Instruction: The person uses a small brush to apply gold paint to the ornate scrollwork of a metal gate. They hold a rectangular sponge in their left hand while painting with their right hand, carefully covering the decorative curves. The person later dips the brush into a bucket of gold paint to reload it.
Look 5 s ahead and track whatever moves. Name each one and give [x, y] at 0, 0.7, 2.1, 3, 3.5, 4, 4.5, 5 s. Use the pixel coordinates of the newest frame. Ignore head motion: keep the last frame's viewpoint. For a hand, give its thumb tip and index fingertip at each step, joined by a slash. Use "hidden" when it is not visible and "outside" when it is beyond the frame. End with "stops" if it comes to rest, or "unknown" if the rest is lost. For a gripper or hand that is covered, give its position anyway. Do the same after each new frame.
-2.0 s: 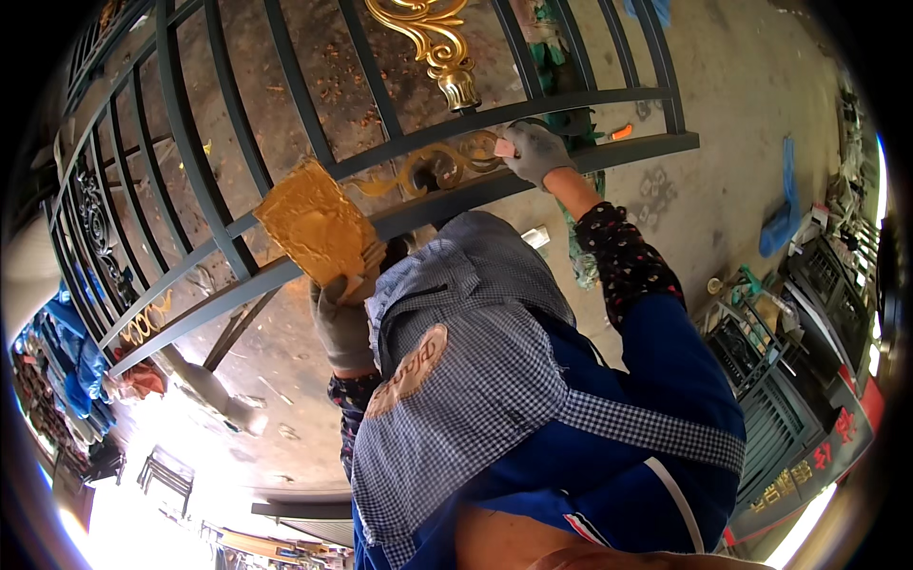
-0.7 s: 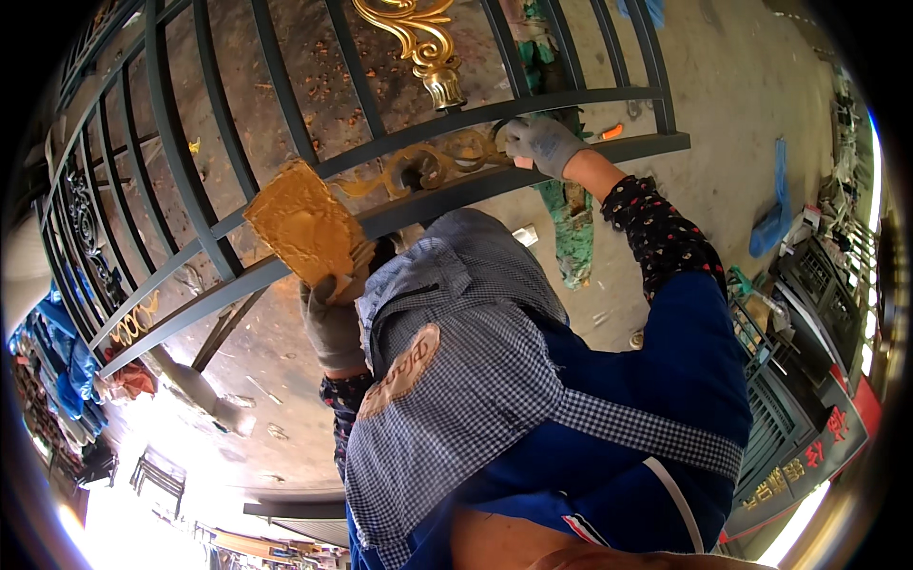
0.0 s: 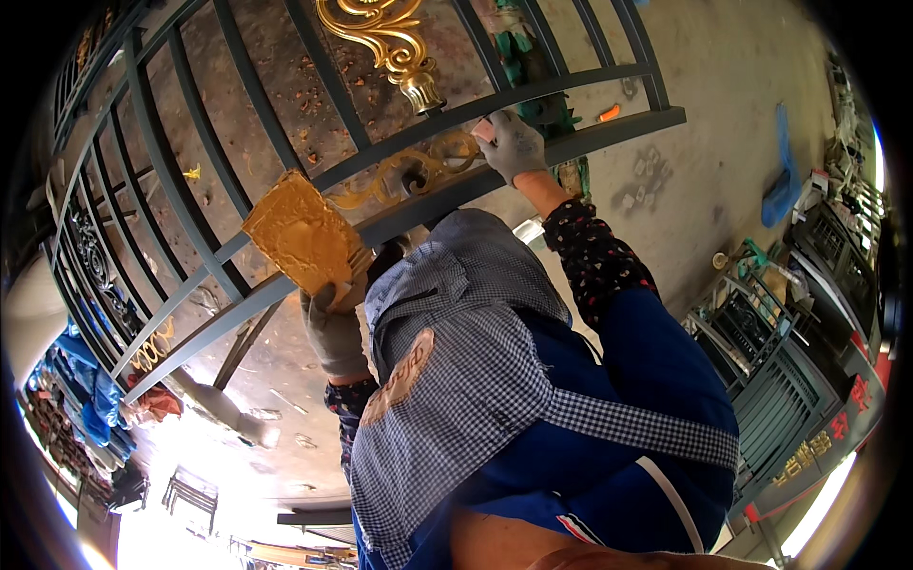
rectangular palette covered in gold paint: [305, 238] [305, 233] [316, 223] [320, 222] [321, 219] stops
small pink sponge applicator: [484, 131] [484, 124] [513, 109] [522, 109] [523, 143] [532, 142] [548, 117] [535, 120]
left hand: [325, 290]/[317, 265] [322, 285]/[320, 260] [332, 280]/[325, 249] [339, 276]/[333, 248] [338, 274]/[331, 247] [339, 275]/[334, 250] [337, 275]/[331, 246] [337, 273]/[330, 243]
right hand: [481, 137]/[492, 118] [479, 128]/[494, 119] [502, 113]/[518, 108] [517, 115]/[528, 105] [531, 141]/[522, 130] [539, 135]/[530, 131] [555, 122]/[547, 113] [542, 122]/[548, 109]

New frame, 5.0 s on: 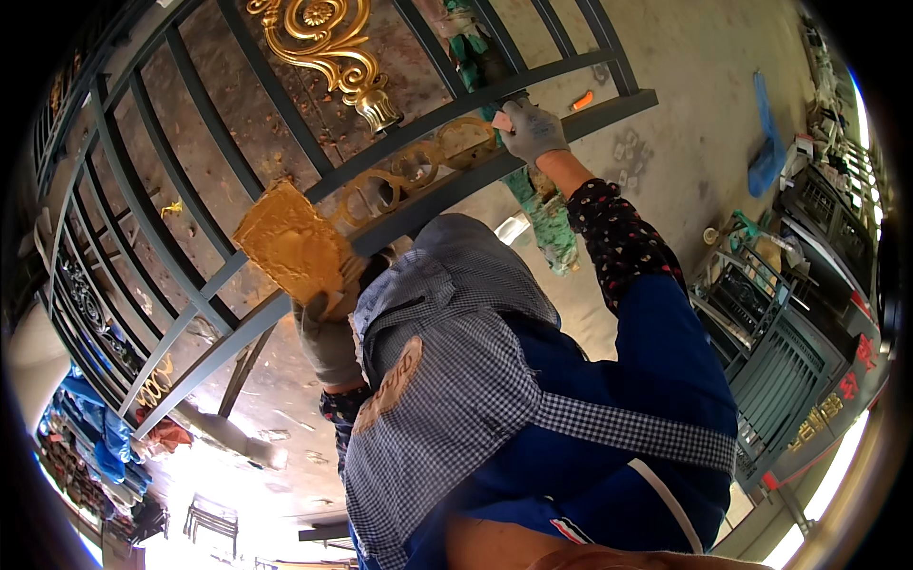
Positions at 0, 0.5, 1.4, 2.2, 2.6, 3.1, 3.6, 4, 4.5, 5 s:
rectangular palette covered in gold paint: [295, 244] [291, 244] [286, 248] [287, 243] [282, 250] [288, 245] [300, 237] [289, 248] [277, 301] [274, 330]
small pink sponge applicator: [502, 121] [540, 93] [540, 88] [512, 99] [514, 100] [512, 107] [304, 223] [309, 268] [385, 180] [307, 214]
left hand: [316, 300]/[308, 270] [311, 298]/[299, 269] [307, 301]/[297, 272] [308, 299]/[298, 270] [308, 304]/[296, 275] [311, 298]/[305, 267] [325, 288]/[317, 252] [325, 299]/[317, 266] [310, 336]/[299, 314] [308, 360]/[296, 340]
right hand: [509, 123]/[514, 109] [532, 101]/[541, 92] [530, 94]/[546, 91] [507, 109]/[519, 101] [509, 108]/[524, 101] [502, 115]/[507, 107] [309, 232]/[301, 212] [313, 271]/[302, 257] [381, 191]/[390, 173] [309, 224]/[315, 206]

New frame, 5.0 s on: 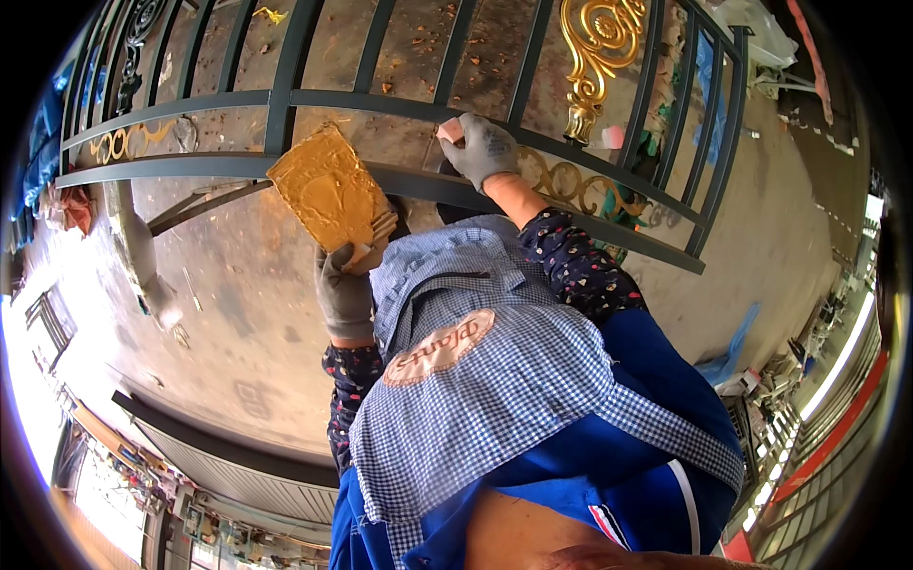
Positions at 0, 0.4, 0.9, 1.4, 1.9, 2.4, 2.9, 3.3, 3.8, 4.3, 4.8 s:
rectangular palette covered in gold paint: [332, 192] [328, 189] [307, 170] [297, 156] [298, 160] [298, 160] [298, 161] [291, 160] [292, 173] [341, 201] [364, 220]
small pink sponge applicator: [451, 130] [481, 147] [487, 142] [479, 152] [502, 161] [496, 140] [496, 136] [500, 154] [517, 164] [506, 185] [530, 182]
left hand: [345, 249]/[340, 221] [339, 243]/[336, 216] [308, 226]/[311, 198] [291, 213]/[296, 184] [292, 220]/[297, 189] unknown
right hand: [445, 138]/[461, 131] [471, 151]/[490, 148] [475, 143]/[495, 142] [474, 156]/[491, 152] [489, 161]/[507, 157] [485, 143]/[504, 146] [485, 138]/[505, 144] [494, 161]/[508, 151] [514, 169]/[526, 156] [508, 180]/[502, 174] [527, 180]/[528, 173]

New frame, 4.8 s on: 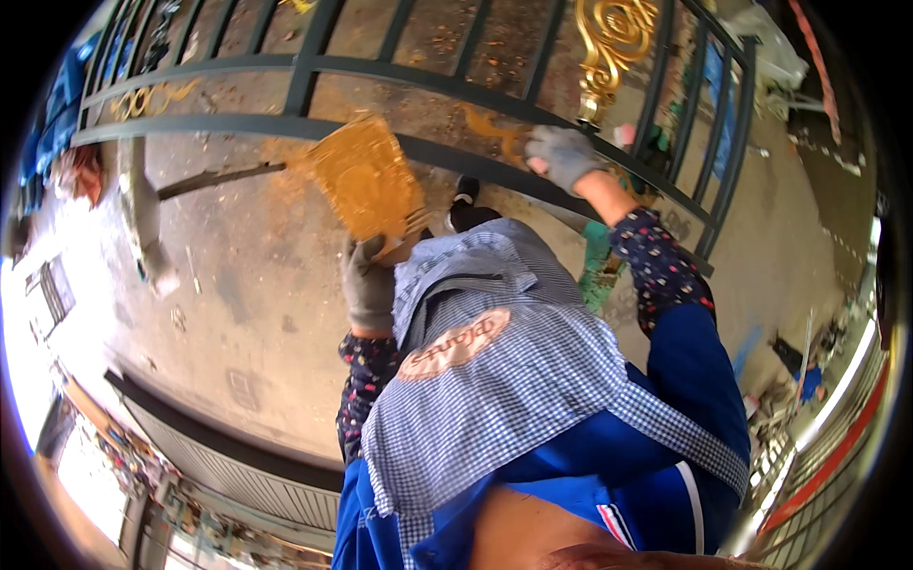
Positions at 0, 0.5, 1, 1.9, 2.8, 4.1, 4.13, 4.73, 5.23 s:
rectangular palette covered in gold paint: [368, 182] [431, 158] [415, 157] [373, 148] [371, 147] [363, 157] [364, 157] [361, 170] [362, 170]
small pink sponge applicator: [538, 164] [455, 160] [483, 175] [549, 138] [541, 133] [529, 161] [531, 155] [509, 130] [490, 117]
left hand: [376, 241]/[375, 213] [432, 215]/[437, 182] [414, 212]/[417, 186] [368, 201]/[372, 178] [364, 199]/[370, 175] [360, 208]/[363, 184] [360, 209]/[364, 185] [365, 221]/[368, 196] [369, 224]/[367, 196]
right hand: [534, 161]/[536, 155] [454, 169]/[461, 149] [479, 183]/[488, 168] [537, 139]/[550, 146] [531, 133]/[548, 140] [535, 161]/[528, 152] [534, 157]/[526, 147] [517, 139]/[513, 124] [493, 126]/[504, 115]

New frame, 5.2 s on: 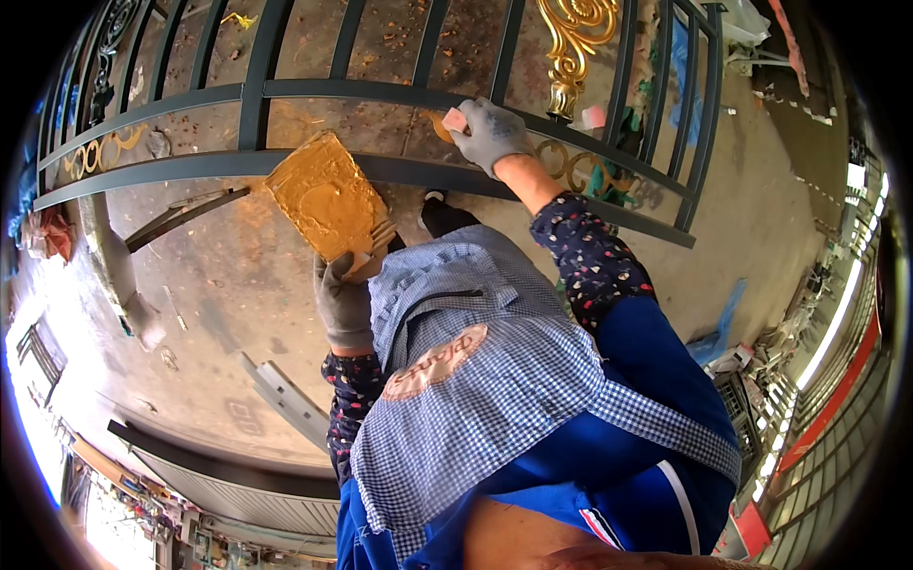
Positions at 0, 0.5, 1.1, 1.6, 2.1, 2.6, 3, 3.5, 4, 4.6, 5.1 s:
rectangular palette covered in gold paint: [328, 201] [321, 204] [329, 200] [330, 198] [336, 206] [346, 213] [350, 211] [397, 186] [412, 186] [363, 209] [365, 210]
small pink sponge applicator: [455, 121] [476, 121] [473, 118] [484, 134] [516, 154] [528, 177] [516, 176] [445, 185] [462, 208] [503, 168] [532, 175]
left hand: [346, 258]/[338, 227] [339, 260]/[335, 231] [342, 255]/[341, 227] [343, 256]/[339, 226] [352, 262]/[345, 232] [365, 269]/[356, 238] [367, 269]/[359, 239] [407, 244]/[410, 213] [416, 245]/[417, 213] [379, 265]/[372, 237] [381, 265]/[375, 239]
right hand: [459, 130]/[469, 117] [470, 129]/[486, 122] [464, 124]/[479, 118] [487, 140]/[487, 126] [516, 155]/[510, 151] [525, 171]/[519, 166] [515, 170]/[513, 165] [445, 198]/[448, 175] [465, 210]/[469, 194] [508, 164]/[498, 159] [528, 171]/[522, 164]

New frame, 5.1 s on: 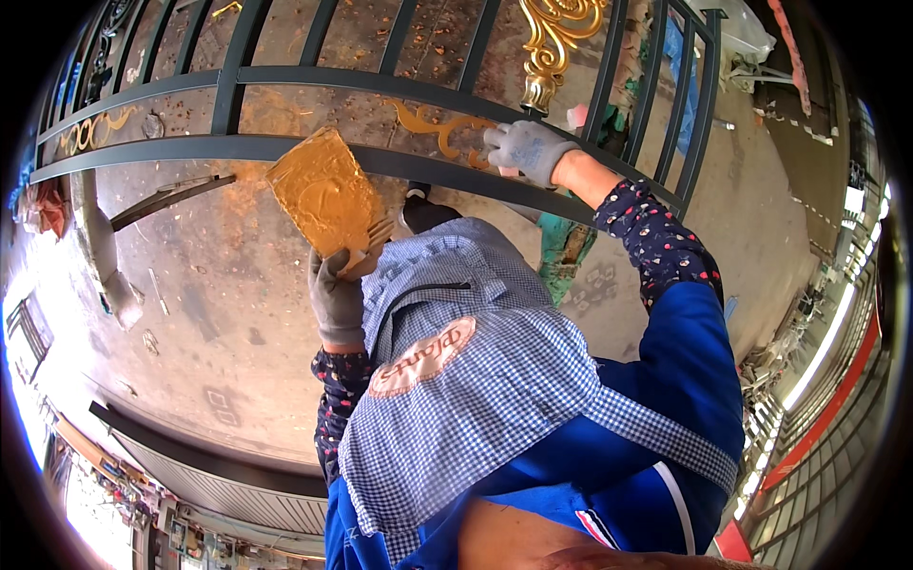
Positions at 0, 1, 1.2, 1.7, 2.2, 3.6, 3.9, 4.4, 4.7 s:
rectangular palette covered in gold paint: [330, 197] [330, 182] [330, 181] [333, 174] [335, 170] [336, 172] [336, 173] [402, 159] [421, 156]
small pink sponge applicator: [508, 171] [499, 153] [518, 147] [510, 136] [512, 139] [515, 184] [542, 179] [525, 168] [468, 161]
left hand: [340, 254]/[338, 227] [338, 242]/[337, 215] [340, 240]/[338, 211] [337, 236]/[337, 206] [333, 233]/[334, 201] [335, 234]/[335, 203] [337, 234]/[339, 203] [386, 216]/[399, 194] [410, 215]/[422, 182]
right hand: [505, 166]/[498, 159] [506, 157]/[510, 146] [513, 151]/[525, 143] [508, 146]/[523, 143] [511, 152]/[523, 147] [518, 178]/[520, 172] [537, 177]/[540, 169] [526, 177]/[532, 157] [463, 175]/[476, 151]

